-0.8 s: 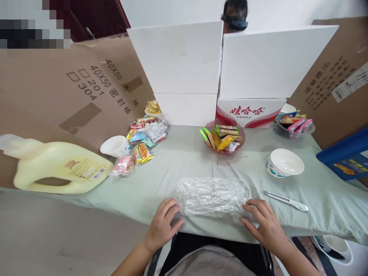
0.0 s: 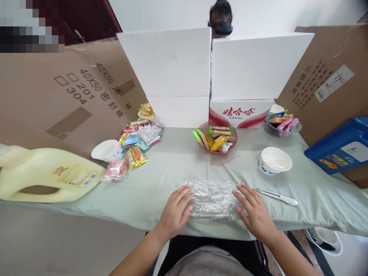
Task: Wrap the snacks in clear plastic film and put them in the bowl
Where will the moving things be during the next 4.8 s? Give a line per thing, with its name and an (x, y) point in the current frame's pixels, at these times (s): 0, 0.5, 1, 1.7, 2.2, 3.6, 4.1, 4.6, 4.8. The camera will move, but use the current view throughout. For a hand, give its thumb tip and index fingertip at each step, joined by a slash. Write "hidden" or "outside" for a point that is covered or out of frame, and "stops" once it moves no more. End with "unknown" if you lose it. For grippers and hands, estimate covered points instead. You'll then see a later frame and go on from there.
clear plastic film: (212, 200) (210, 199) (210, 200) (212, 190) (213, 189) (225, 197) (223, 188) (219, 189) (219, 191)
left hand: (190, 206)/(195, 195) (189, 187)/(191, 176) (185, 186)/(186, 181) (181, 190)/(183, 192) (196, 187)/(198, 181) (217, 212)/(228, 205) (217, 214)/(229, 204) (220, 212)/(227, 208) (221, 205)/(223, 204)
right hand: (237, 207)/(232, 193) (233, 192)/(231, 181) (237, 199)/(235, 185) (244, 194)/(240, 194) (228, 196)/(227, 182) (239, 212)/(234, 213) (222, 177)/(222, 169) (222, 183)/(217, 178) (218, 189)/(212, 176)

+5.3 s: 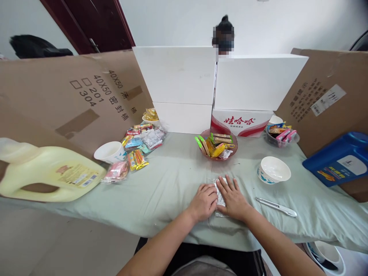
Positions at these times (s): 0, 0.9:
clear plastic film: (220, 197) (226, 203)
left hand: (216, 201)/(219, 202) (220, 208)/(226, 202)
right hand: (216, 206)/(216, 182) (232, 215)/(222, 213)

